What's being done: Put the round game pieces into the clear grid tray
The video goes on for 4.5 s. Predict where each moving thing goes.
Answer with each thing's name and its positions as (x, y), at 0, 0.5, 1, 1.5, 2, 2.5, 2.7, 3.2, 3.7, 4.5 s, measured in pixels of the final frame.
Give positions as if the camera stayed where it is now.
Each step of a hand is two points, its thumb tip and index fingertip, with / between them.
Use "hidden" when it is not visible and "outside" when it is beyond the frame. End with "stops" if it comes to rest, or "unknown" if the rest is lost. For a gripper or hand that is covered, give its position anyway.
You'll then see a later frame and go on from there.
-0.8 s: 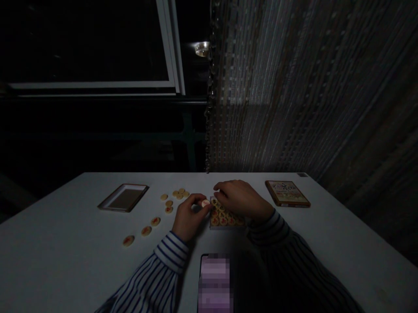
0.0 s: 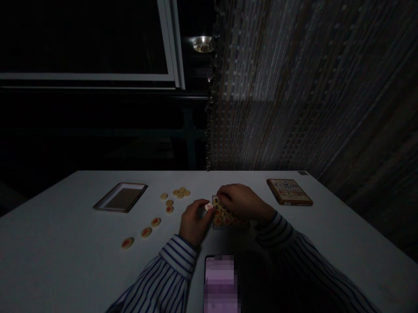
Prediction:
right hand: (221, 196)/(219, 198) (217, 204)/(215, 205) (217, 204)/(214, 204) (216, 202)/(214, 202) (216, 203)/(213, 204) (215, 204)/(214, 205) (215, 206)/(214, 205) (218, 203)/(213, 205) (219, 203)/(215, 205) (215, 209)/(211, 202)

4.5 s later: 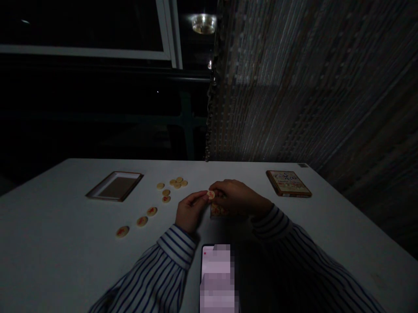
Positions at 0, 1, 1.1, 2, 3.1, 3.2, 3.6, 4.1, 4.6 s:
round wooden game piece with red character: (211, 195) (213, 192) (214, 191) (223, 194) (224, 199) stops
right hand: (214, 199)/(210, 193) (215, 196)/(212, 190) (216, 195)/(212, 190) (225, 197)/(223, 192) (229, 203)/(229, 200) (229, 203)/(229, 201) stops

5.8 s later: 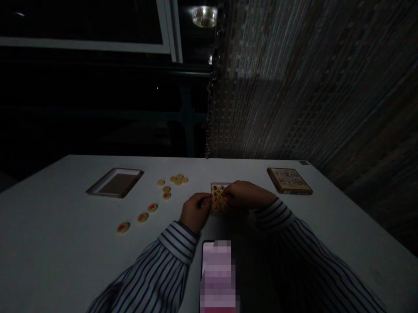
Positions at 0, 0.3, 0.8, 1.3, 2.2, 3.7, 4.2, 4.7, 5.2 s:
left hand: (209, 200)/(212, 196) (209, 200)/(212, 197) (210, 200)/(212, 197) (209, 200)/(212, 196) (202, 196)/(202, 192) (138, 209)/(138, 204) (142, 216)/(141, 208) (146, 220)/(145, 211) (144, 216)/(145, 209)
right hand: (229, 200)/(229, 201) (229, 200)/(230, 201) (231, 199)/(229, 199) (229, 192)/(229, 194) (226, 182)/(221, 181) (192, 194)/(188, 187) (157, 210)/(154, 205) (163, 215)/(159, 212) (163, 216)/(159, 213)

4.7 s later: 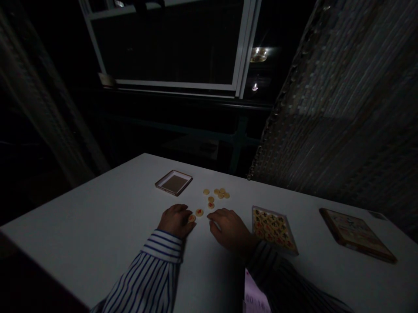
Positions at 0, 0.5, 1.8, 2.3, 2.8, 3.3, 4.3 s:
round wooden game piece with red character: (191, 218) (191, 217) (205, 216) (223, 224) (245, 214) (247, 220) (253, 220)
left hand: (193, 223)/(192, 214) (193, 218)/(193, 213) (206, 221)/(207, 212) (224, 229)/(226, 221) (246, 219)/(247, 211) (249, 224)/(250, 217) (253, 227)/(248, 212)
right hand: (212, 223)/(207, 219) (212, 224)/(207, 220) (237, 212)/(230, 207) (257, 214)/(250, 209) (268, 210)/(259, 204) (265, 214)/(259, 214) (260, 219)/(256, 218)

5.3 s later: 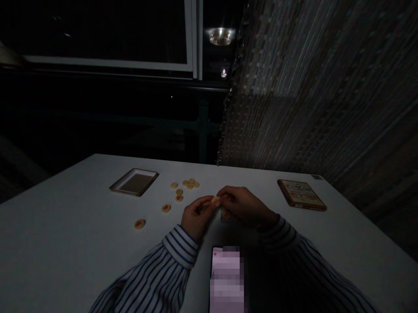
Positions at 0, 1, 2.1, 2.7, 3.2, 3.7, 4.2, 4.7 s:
right hand: (223, 201)/(217, 200) (221, 203)/(216, 200) (218, 201)/(217, 203) (219, 202)/(218, 204) (220, 203)/(218, 204) (221, 203)/(218, 204) (221, 210)/(220, 206) (224, 209)/(221, 206)

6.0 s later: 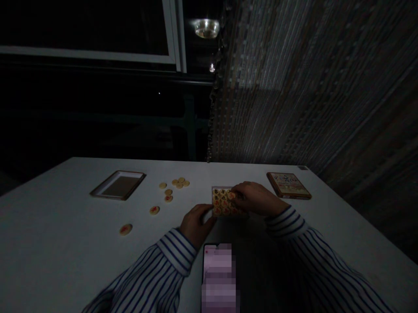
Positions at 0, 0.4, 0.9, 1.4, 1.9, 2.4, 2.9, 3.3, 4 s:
right hand: (233, 198)/(232, 195) (235, 202)/(236, 200) (236, 202)/(237, 202) (238, 202)/(237, 204) (238, 203)/(238, 205) (238, 204)/(238, 205) (238, 203)/(238, 205) (238, 203)/(237, 204) (242, 189)/(240, 188)

